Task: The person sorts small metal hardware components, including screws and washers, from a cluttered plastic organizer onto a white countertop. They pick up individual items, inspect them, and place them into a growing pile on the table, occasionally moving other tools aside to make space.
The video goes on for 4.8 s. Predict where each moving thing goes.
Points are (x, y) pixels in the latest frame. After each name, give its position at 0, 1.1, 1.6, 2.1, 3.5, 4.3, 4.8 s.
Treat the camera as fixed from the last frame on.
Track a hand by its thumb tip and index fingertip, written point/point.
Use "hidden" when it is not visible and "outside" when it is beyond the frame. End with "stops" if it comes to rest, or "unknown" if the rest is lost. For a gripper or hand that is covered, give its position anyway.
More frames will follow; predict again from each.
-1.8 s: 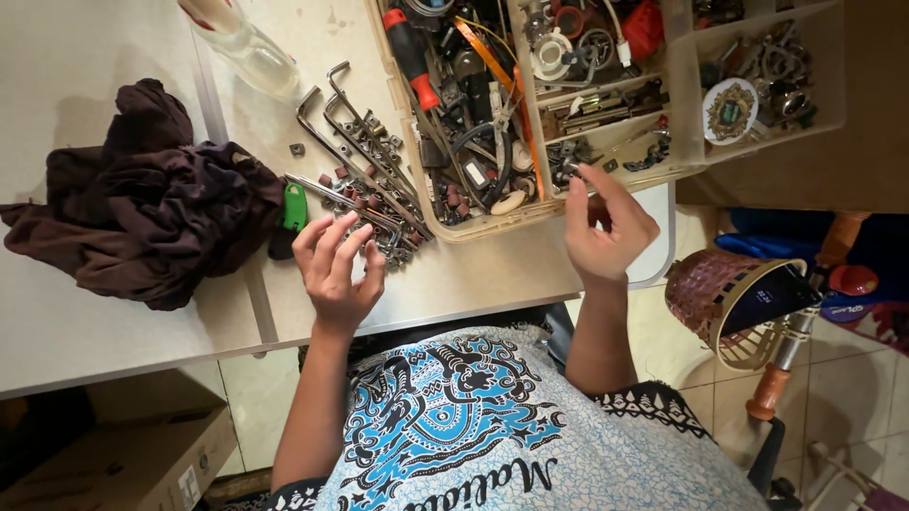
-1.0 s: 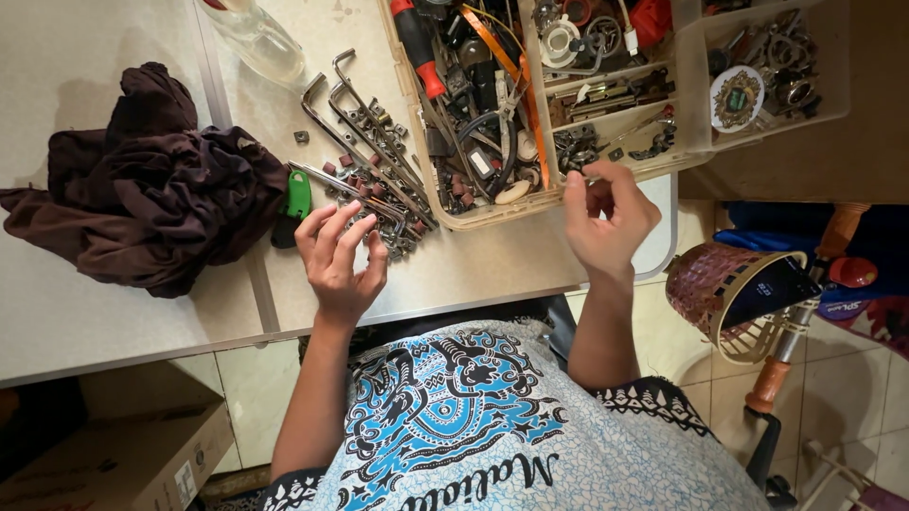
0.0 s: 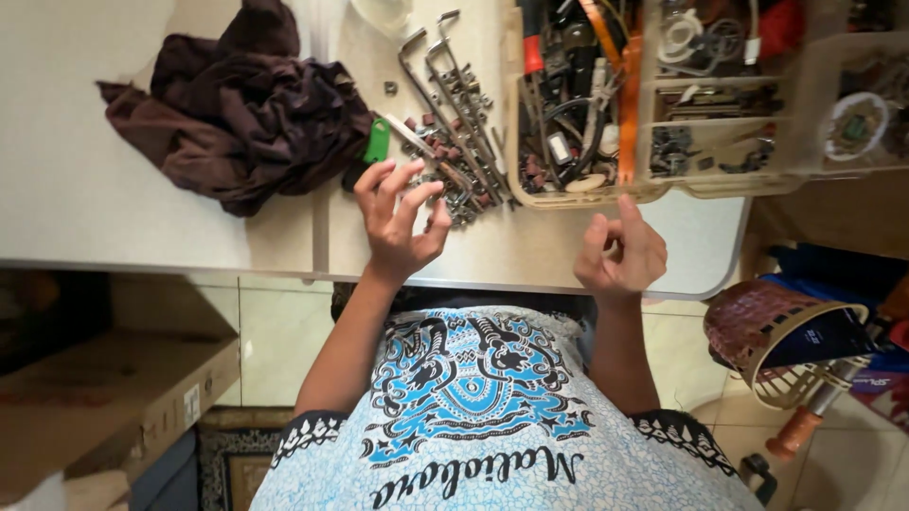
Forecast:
left hand: (435, 200)/(434, 187) (432, 201)/(421, 184) (434, 202)/(423, 183) (430, 198)/(421, 193) (487, 236)/(496, 219) (492, 233)/(503, 222) (494, 242)/(504, 237)
right hand: (605, 213)/(630, 190) (512, 218)/(516, 205) (512, 214)/(513, 200) (510, 214)/(510, 200) (502, 227)/(502, 219) (507, 230)/(506, 222) (507, 242)/(518, 236)

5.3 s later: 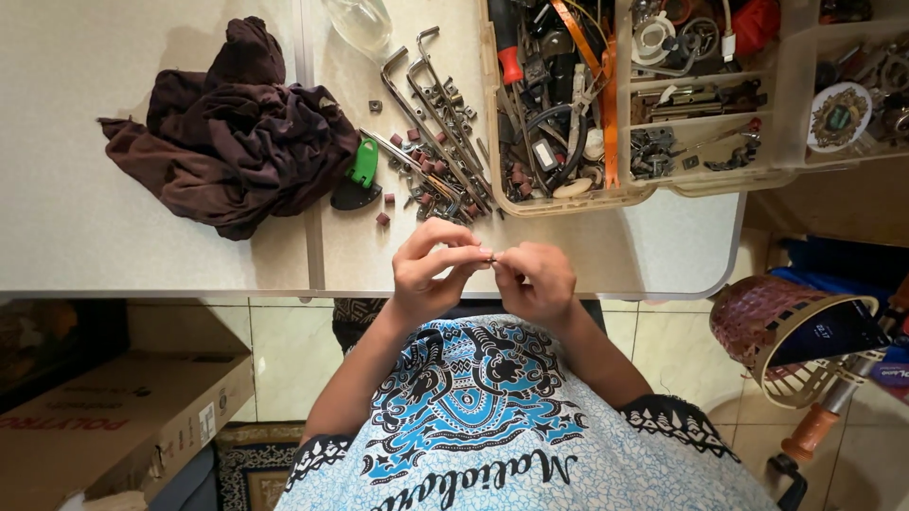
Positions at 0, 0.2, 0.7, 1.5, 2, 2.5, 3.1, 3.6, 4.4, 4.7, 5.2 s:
small metal screw: (491, 258) (503, 249) (629, 200) (656, 175) (654, 176) (650, 186) hidden hidden hidden hidden hidden
left hand: (487, 259)/(485, 249) (491, 257)/(486, 233) (503, 242)/(502, 212) (498, 240)/(504, 212) (495, 238)/(504, 213) (492, 236)/(502, 211) (491, 235)/(503, 210) (492, 235)/(501, 210) (490, 235)/(502, 208) (472, 226)/(475, 202) (412, 217)/(404, 199)
right hand: (495, 257)/(503, 254) (511, 250)/(518, 246) (636, 206)/(641, 205) (658, 179)/(668, 176) (655, 179)/(665, 177) (642, 190)/(658, 178) (628, 195)/(667, 160) (617, 192)/(661, 147) (617, 190)/(659, 140) (609, 203)/(641, 171) (500, 240)/(494, 231)

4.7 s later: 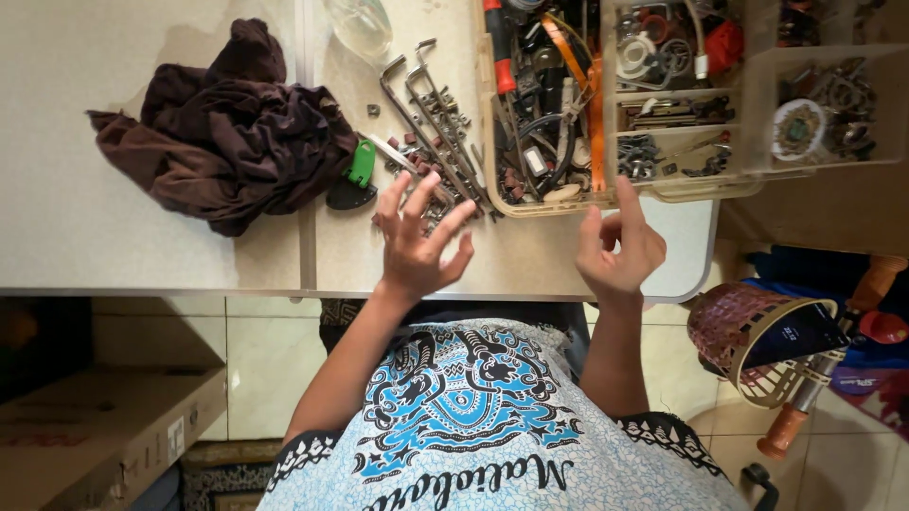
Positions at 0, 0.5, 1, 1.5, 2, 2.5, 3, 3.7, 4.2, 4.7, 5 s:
small metal screw: hidden hidden hidden hidden hidden (465, 240) (469, 234) (468, 240) (471, 245) (580, 227) (639, 188)
left hand: (465, 230)/(470, 206) (407, 221)/(400, 203) (405, 216)/(399, 214) (406, 210)/(399, 208) (421, 218)/(418, 212) (458, 236)/(454, 230) (462, 243)/(464, 230) (453, 239)/(460, 233) (454, 243)/(466, 234) (452, 231)/(456, 218) (449, 230)/(454, 216)
right hand: (594, 207)/(624, 176) (492, 244)/(488, 234) (476, 245)/(466, 234) (477, 244)/(467, 231) (477, 242)/(468, 230) (468, 242)/(469, 231) (478, 234)/(473, 224) (473, 241)/(470, 232) (476, 245)/(472, 234) (583, 232)/(586, 220) (637, 194)/(648, 181)

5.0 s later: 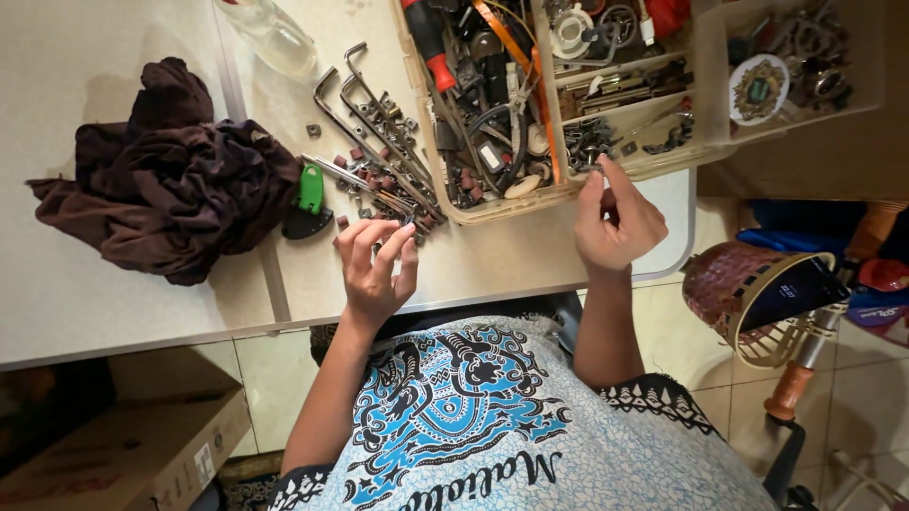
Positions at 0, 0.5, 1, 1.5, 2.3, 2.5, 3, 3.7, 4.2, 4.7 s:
left hand: (408, 239)/(408, 226) (407, 242)/(410, 228) (408, 248)/(415, 234) (409, 246)/(416, 235) (399, 244)/(388, 222) (369, 248)/(357, 227) (368, 235)/(361, 215) (372, 235)/(365, 224) (379, 257)/(387, 244) (383, 256)/(397, 246)
right hand: (597, 172)/(605, 158) (595, 168)/(607, 151) (572, 182)/(584, 157) (560, 183)/(580, 149) (525, 229)/(526, 218) (490, 243)/(490, 241) (434, 241)/(420, 227) (428, 247)/(406, 234) (407, 253)/(396, 247) (414, 253)/(409, 249)

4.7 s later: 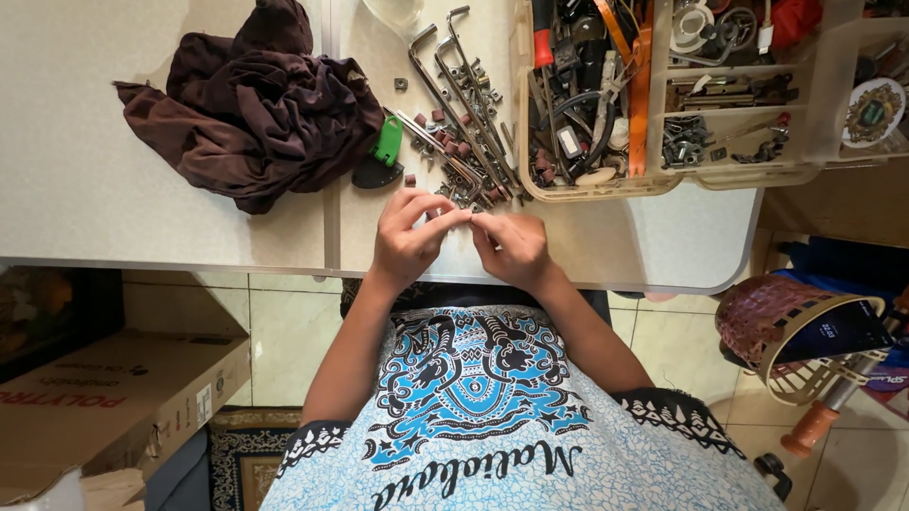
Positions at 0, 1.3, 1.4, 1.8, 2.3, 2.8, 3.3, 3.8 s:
small metal screw: (470, 216) (691, 165) (689, 166) hidden hidden hidden hidden hidden
left hand: (445, 218)/(465, 209) (451, 209)/(458, 195) (449, 209)/(458, 195) (450, 211)/(459, 198) (450, 216)/(458, 199) (472, 235)/(457, 221) (466, 230)/(459, 217) (468, 228)/(460, 217)
right hand: (474, 223)/(473, 216) (684, 174)/(697, 168) (685, 175)/(698, 169) (655, 179)/(677, 162) (656, 172)/(680, 153) (557, 240)/(562, 230) (520, 212)/(528, 195) (522, 212)/(524, 199)

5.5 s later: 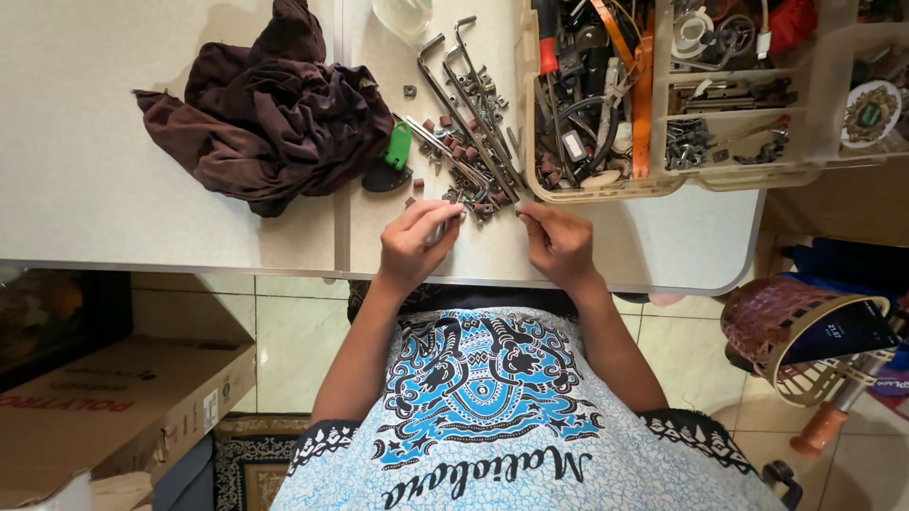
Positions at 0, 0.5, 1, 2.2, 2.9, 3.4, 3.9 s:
small dark screw: (517, 212) (519, 212) (546, 211) (688, 172) (678, 168) (687, 189) (472, 214)
small metal nut: (462, 213) (463, 211) (467, 216) (468, 189) (462, 192) (460, 193) (465, 212)
left hand: (456, 222)/(458, 205) (460, 212)/(460, 199) (467, 214)/(467, 209) (456, 198)/(470, 182) (448, 205)/(465, 182) (455, 202)/(461, 184) (469, 218)/(459, 200)
right hand: (523, 213)/(524, 208) (526, 212)/(527, 207) (553, 212)/(557, 207) (681, 186)/(732, 187) (678, 178)/(730, 179) (675, 191)/(704, 192) (484, 224)/(480, 210)

